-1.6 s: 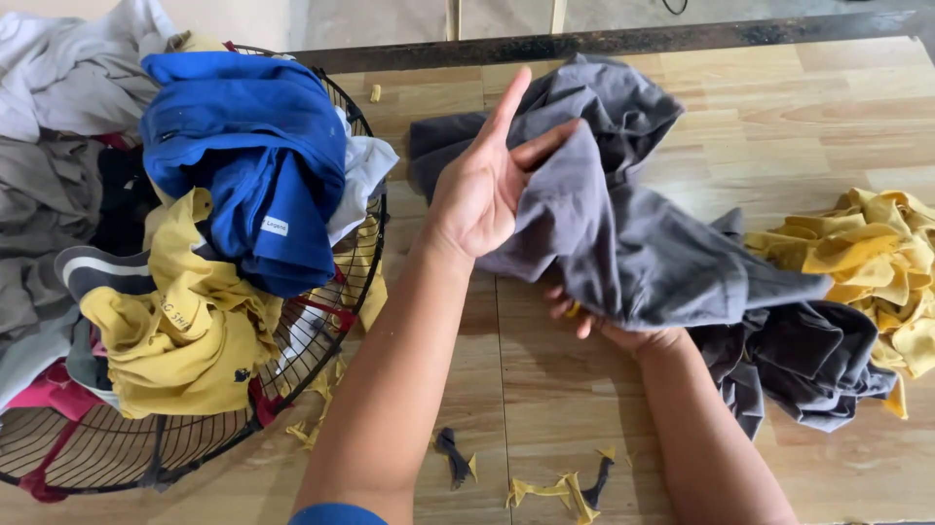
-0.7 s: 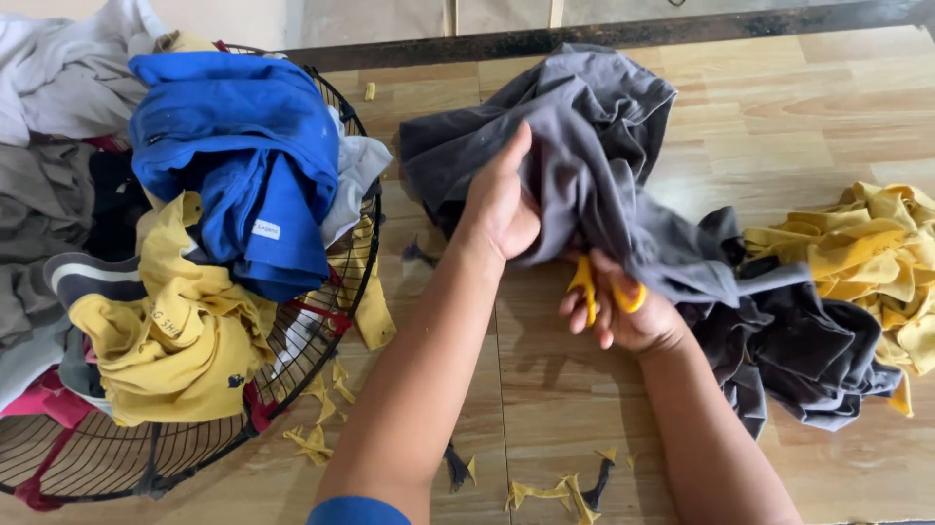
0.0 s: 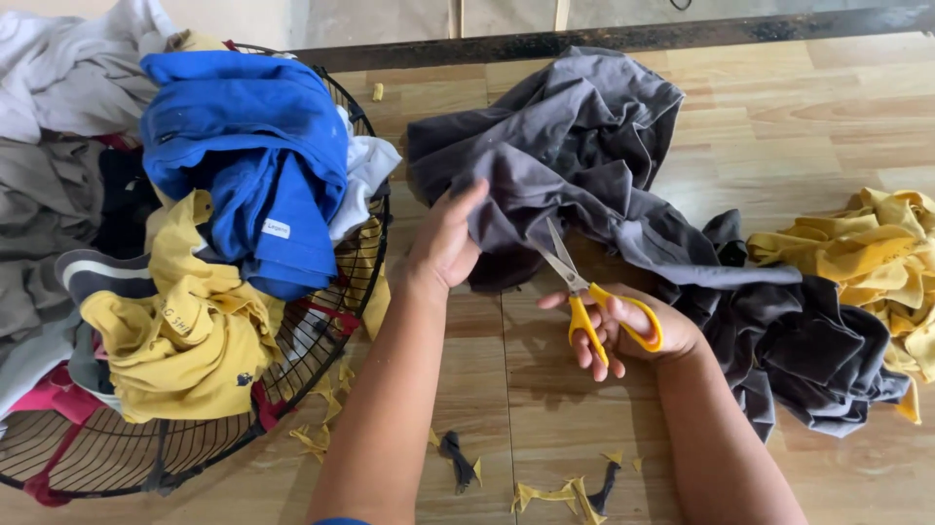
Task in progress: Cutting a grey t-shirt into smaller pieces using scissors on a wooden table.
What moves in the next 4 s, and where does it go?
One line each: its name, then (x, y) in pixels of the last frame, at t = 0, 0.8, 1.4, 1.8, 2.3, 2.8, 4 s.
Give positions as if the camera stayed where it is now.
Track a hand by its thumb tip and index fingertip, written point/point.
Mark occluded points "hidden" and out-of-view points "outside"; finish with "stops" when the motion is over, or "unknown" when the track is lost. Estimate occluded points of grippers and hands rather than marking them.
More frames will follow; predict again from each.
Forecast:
grey t-shirt: (570, 168) (559, 176) (551, 174) (547, 164) (543, 183) (544, 178) (551, 171)
yellow-handled scissors: (583, 290) (607, 287) (560, 275) (562, 247) (620, 245) (639, 222) (612, 264)
left hand: (484, 174)/(499, 165) (488, 212)/(498, 226) (491, 256)/(486, 256) (494, 265)/(478, 267) (509, 265)/(509, 266) (540, 275)/(581, 285) (515, 260)/(516, 248)
right hand: (614, 286)/(554, 292) (625, 282)/(595, 270) (531, 308)/(550, 258) (556, 259)/(557, 228) (597, 259)/(598, 227) (584, 241)/(597, 205) (558, 288)/(587, 244)

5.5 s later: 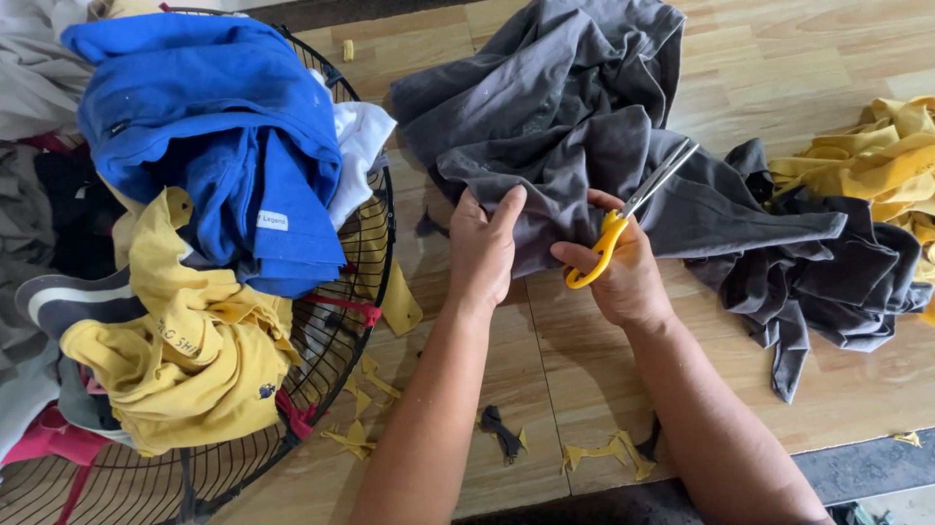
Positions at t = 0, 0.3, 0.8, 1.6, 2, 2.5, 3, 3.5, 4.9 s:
yellow-handled scissors: (622, 216) (619, 216) (620, 214) (590, 237) (599, 306) (580, 296) (579, 293) (569, 289) (571, 285)
left hand: (522, 184)/(512, 188) (497, 179)/(475, 174) (551, 252)/(507, 215) (527, 244)/(453, 191) (512, 241)/(466, 188) (531, 242)/(460, 185) (529, 241)/(470, 188) (529, 241)/(467, 187) (533, 255)/(474, 180)
right hand: (552, 256)/(583, 194) (550, 254)/(580, 193) (549, 246)/(583, 191) (567, 274)/(573, 210) (595, 353)/(577, 296) (574, 338)/(562, 286) (573, 327)/(561, 280) (558, 332)/(548, 274) (562, 329)/(552, 272)

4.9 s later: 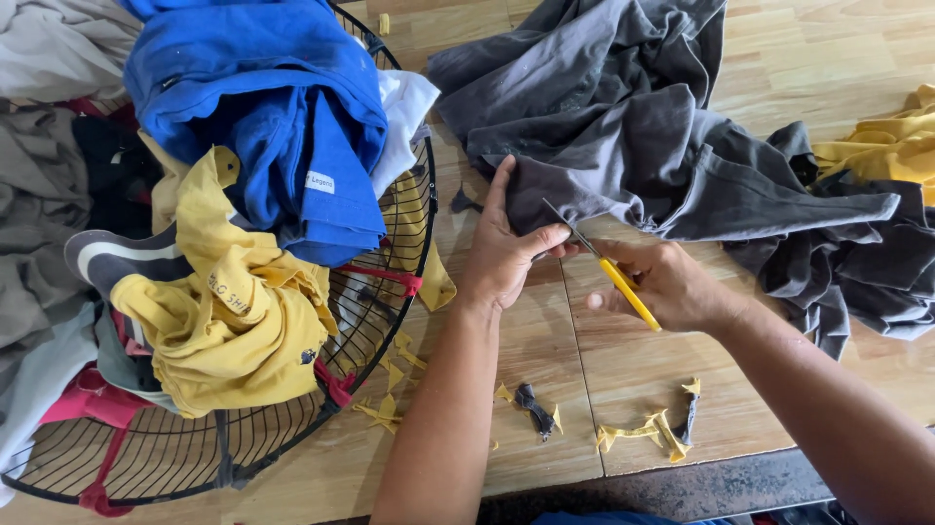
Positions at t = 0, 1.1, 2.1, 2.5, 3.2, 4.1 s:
yellow-handled scissors: (602, 262) (606, 243) (610, 266) (625, 267) (654, 221) (632, 290)
left hand: (566, 231)/(506, 156) (508, 185)/(480, 183) (543, 198)/(527, 187) (556, 210)/(523, 170) (562, 216)/(520, 174) (532, 212)/(485, 141)
right hand: (592, 306)/(583, 249) (594, 286)/(587, 239) (606, 306)/(585, 258) (630, 312)/(614, 294) (638, 256)/(623, 232) (639, 331)/(606, 304)

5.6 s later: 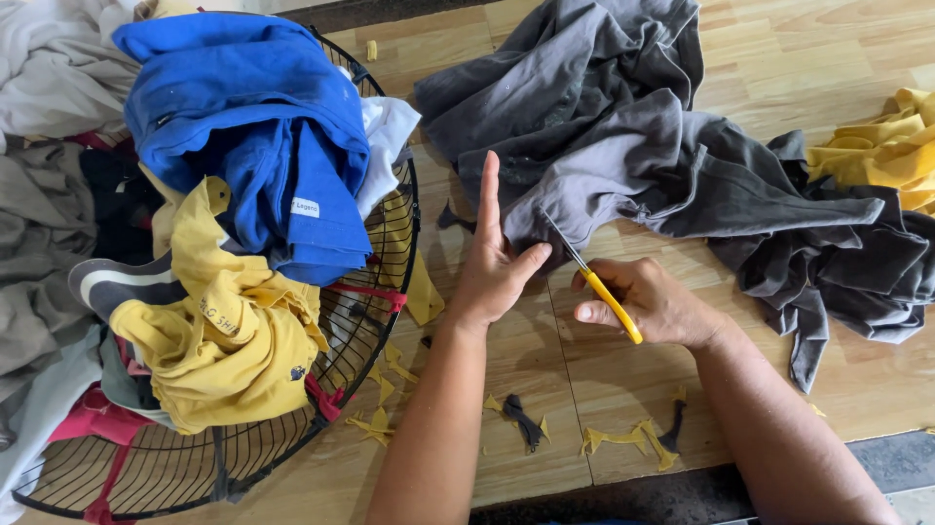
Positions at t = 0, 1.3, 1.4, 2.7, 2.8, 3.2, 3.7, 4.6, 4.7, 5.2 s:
left hand: (545, 250)/(495, 155) (565, 254)/(533, 200) (565, 253)/(533, 199) (555, 246)/(535, 215) (555, 247)/(535, 216) (563, 250)/(540, 215) (563, 244)/(542, 218) (564, 243)/(545, 225) (568, 249)/(552, 232) (555, 240)/(535, 214)

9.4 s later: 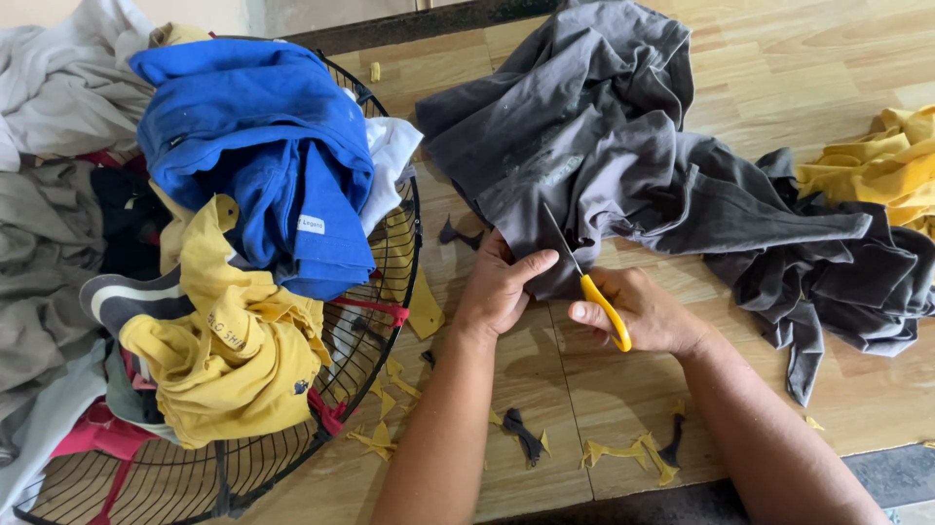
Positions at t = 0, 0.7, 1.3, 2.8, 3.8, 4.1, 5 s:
yellow-handled scissors: (584, 277) (583, 276) (576, 272) (569, 261) (583, 271) (581, 262) (582, 262)
left hand: (555, 258)/(539, 229) (568, 270)/(548, 231) (550, 246)/(534, 220) (554, 241)/(532, 217) (546, 229)/(527, 208) (559, 239)/(539, 216) (543, 222)/(522, 206)
right hand: (571, 314)/(590, 318) (567, 307)/(589, 316) (564, 302)/(587, 315) (559, 292)/(584, 303) (572, 301)/(592, 307) (569, 298)/(585, 301) (573, 294)/(588, 299)

